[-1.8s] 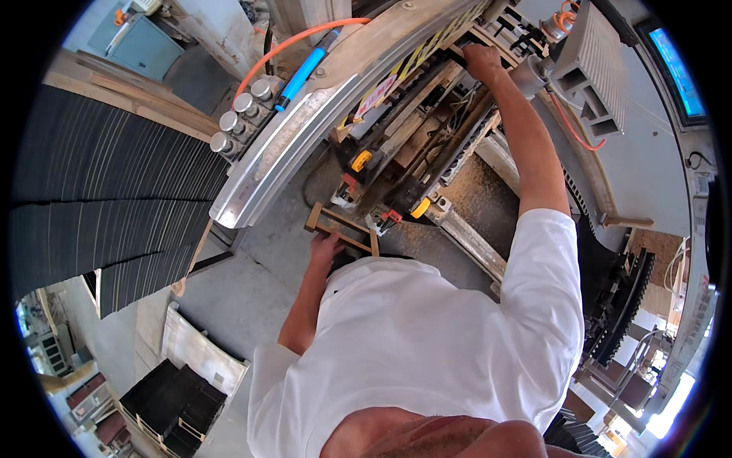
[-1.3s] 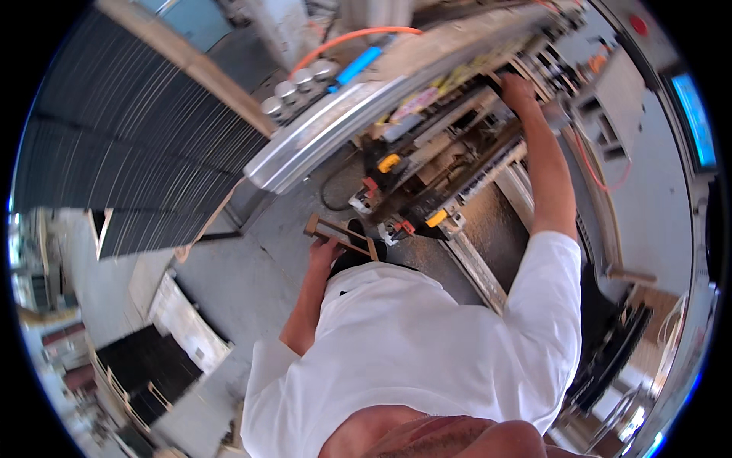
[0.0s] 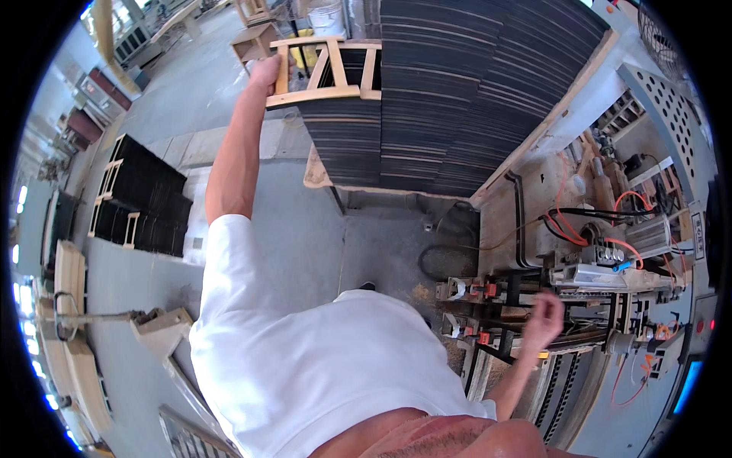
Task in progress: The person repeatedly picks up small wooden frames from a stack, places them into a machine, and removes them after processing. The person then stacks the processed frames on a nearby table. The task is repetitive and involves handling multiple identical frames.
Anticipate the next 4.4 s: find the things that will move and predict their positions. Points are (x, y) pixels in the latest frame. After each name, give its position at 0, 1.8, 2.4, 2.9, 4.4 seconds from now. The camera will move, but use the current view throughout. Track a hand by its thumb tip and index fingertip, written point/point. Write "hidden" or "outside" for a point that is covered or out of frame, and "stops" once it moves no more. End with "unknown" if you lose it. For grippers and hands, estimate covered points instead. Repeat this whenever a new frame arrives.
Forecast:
small wooden frame with black edges: (313, 71) (353, 77) stops
small wooden frame with black edges: (619, 311) (619, 311) (619, 311) (598, 327) (499, 293)
small wooden frame with black edges: hidden hidden outside (590, 391) (612, 320)
left hand: (282, 59)/(291, 62) (547, 340)/(544, 341) (612, 312)/(603, 313) (584, 324)/(579, 325) (472, 288)/(477, 283)

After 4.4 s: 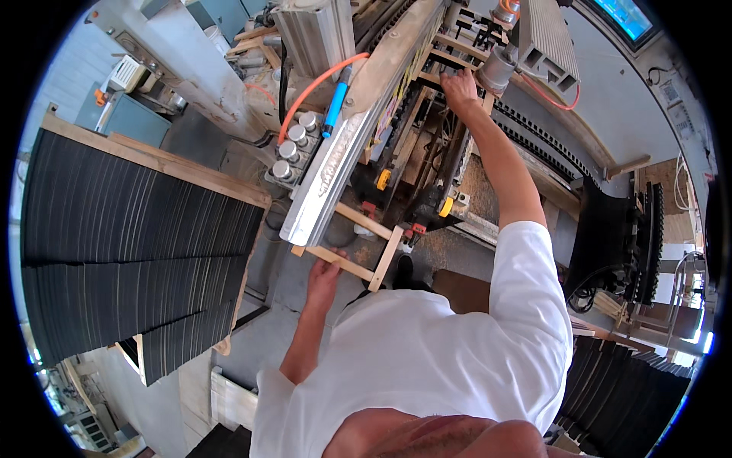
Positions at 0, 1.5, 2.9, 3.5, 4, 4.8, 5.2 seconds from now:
small wooden frame with black edges: (349, 242) (345, 254) (122, 322) (117, 355) (126, 357) stops
left hand: (338, 263)/(337, 251) (340, 265)/(336, 260) (114, 340)/(116, 336) (146, 339)/(131, 337) (188, 335)/(178, 331) (435, 159)/(437, 155) (446, 68)/(445, 82)
right hand: (454, 91)/(452, 83) (454, 70)/(450, 65) (351, 269)/(350, 265) (362, 284)/(362, 279) (404, 265)/(404, 255) unknown

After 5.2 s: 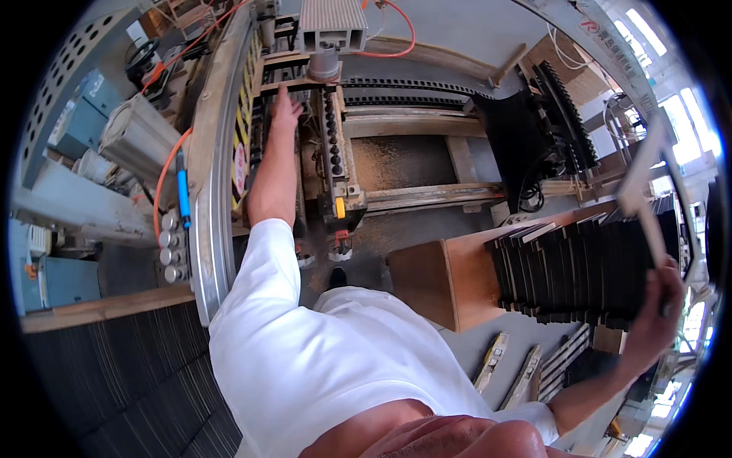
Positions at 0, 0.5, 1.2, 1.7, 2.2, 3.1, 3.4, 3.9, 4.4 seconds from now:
small wooden frame with black edges: (291, 72) (297, 105) (294, 165) (300, 270) (285, 294) (297, 281) (294, 283) (268, 325) outside
small wooden frame with black edges: (661, 206) (399, 134) (303, 129) (292, 109) (291, 81) (273, 82) (282, 74) stops
left hand: (283, 84)/(291, 95) (292, 120)/(296, 125) (290, 179)/(293, 171) (289, 296)/(289, 283) (275, 315)/(278, 307) (289, 294)/(293, 290) (288, 297)/(291, 292) (273, 342)/(270, 337) outside
right hand: (654, 278)/(665, 266) (412, 167)/(415, 161) (317, 149)/(313, 141) (303, 130)/(300, 122) (297, 98)/(289, 93) (287, 84)/(285, 86) (293, 81)/(289, 79) (296, 80)/(287, 73) (257, 82)/(261, 76)

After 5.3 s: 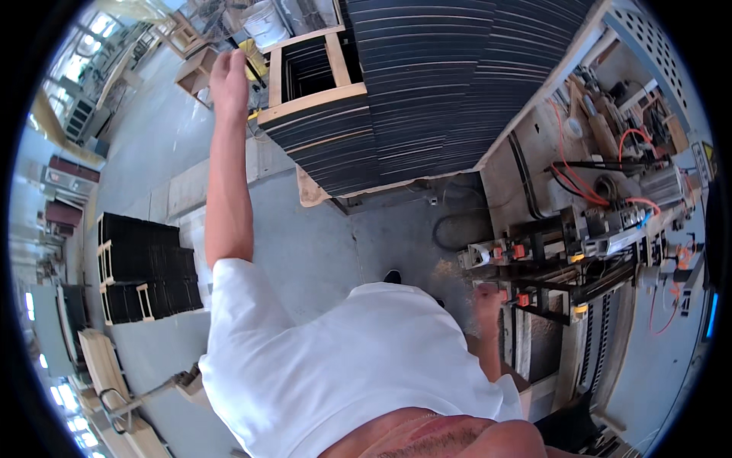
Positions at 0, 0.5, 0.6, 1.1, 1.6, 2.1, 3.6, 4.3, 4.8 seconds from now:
small wooden frame with black edges: (645, 249) (645, 249) (645, 249) (645, 249) (645, 249) (645, 249) (600, 279) (520, 273) (507, 268)
small wooden frame with black edges: hidden hidden hidden hidden hidden hidden (632, 268) (641, 253) (642, 244)
left hand: (251, 46)/(252, 49) (274, 44)/(292, 53) (267, 42)/(282, 49) (499, 187)/(509, 182) (556, 293)/(555, 291) (628, 256)/(618, 254) (581, 265)/(582, 263) (498, 261)/(498, 261) (491, 259)/(490, 260)
right hand: (477, 292)/(481, 287) (480, 311)/(480, 311) (476, 310)/(476, 311) (607, 378)/(618, 375) unknown

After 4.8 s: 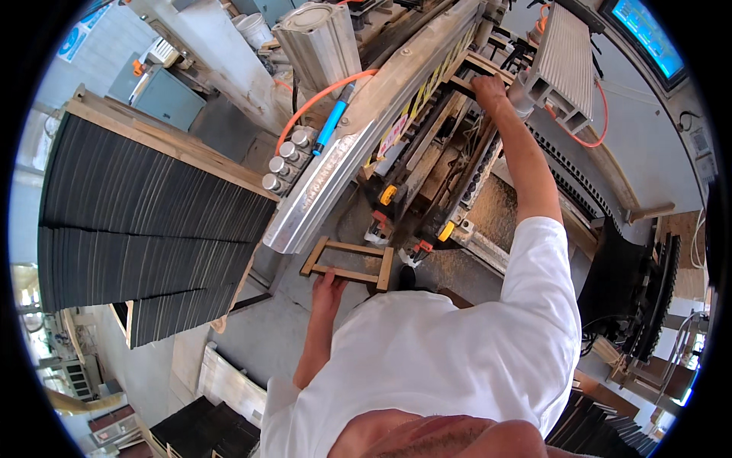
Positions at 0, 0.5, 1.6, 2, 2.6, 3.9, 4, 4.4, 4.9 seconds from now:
small wooden frame with black edges: (348, 262) (364, 259) (174, 355) (117, 311) stops
small wooden frame with black edges: (480, 78) (481, 78) (487, 81) (487, 81) (487, 81) (487, 81) (487, 81) (487, 81) (481, 109)
left hand: (330, 269)/(335, 266) (350, 264)/(354, 261) (160, 378)/(163, 365) (107, 331)/(111, 324) (121, 306)/(110, 296) (442, 204)/(445, 193) (455, 162)/(457, 156) (473, 86)/(469, 98) (465, 116)/(464, 121)
right hand: (480, 89)/(476, 89) (480, 90)/(478, 85) (468, 73)/(469, 66) (364, 273)/(362, 270) (398, 303)/(396, 305) unknown

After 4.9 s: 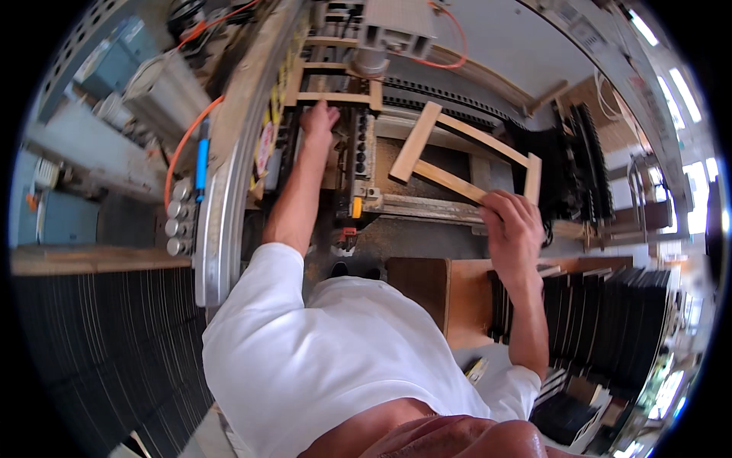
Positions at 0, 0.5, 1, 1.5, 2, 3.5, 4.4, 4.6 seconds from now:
small wooden frame with black edges: (334, 85) (322, 139) (326, 176) (309, 273) (287, 292) (290, 281) outside (140, 455)
small wooden frame with black edges: (470, 160) (332, 127) (332, 104) (326, 85) (326, 55) (322, 56) (289, 103) (289, 103)
left hand: (323, 99)/(325, 104) (320, 159)/(320, 147) (314, 197)/(311, 186) (300, 294)/(298, 282) (282, 310)/(282, 301) (293, 290)/(289, 287) outside outside
right hand: (488, 210)/(490, 201) (349, 152)/(349, 141) (337, 126)/(335, 117) (333, 106)/(328, 99) (333, 76)/(330, 72) (329, 70)/(323, 67) (268, 282)/(261, 281) (291, 319)/(285, 312)

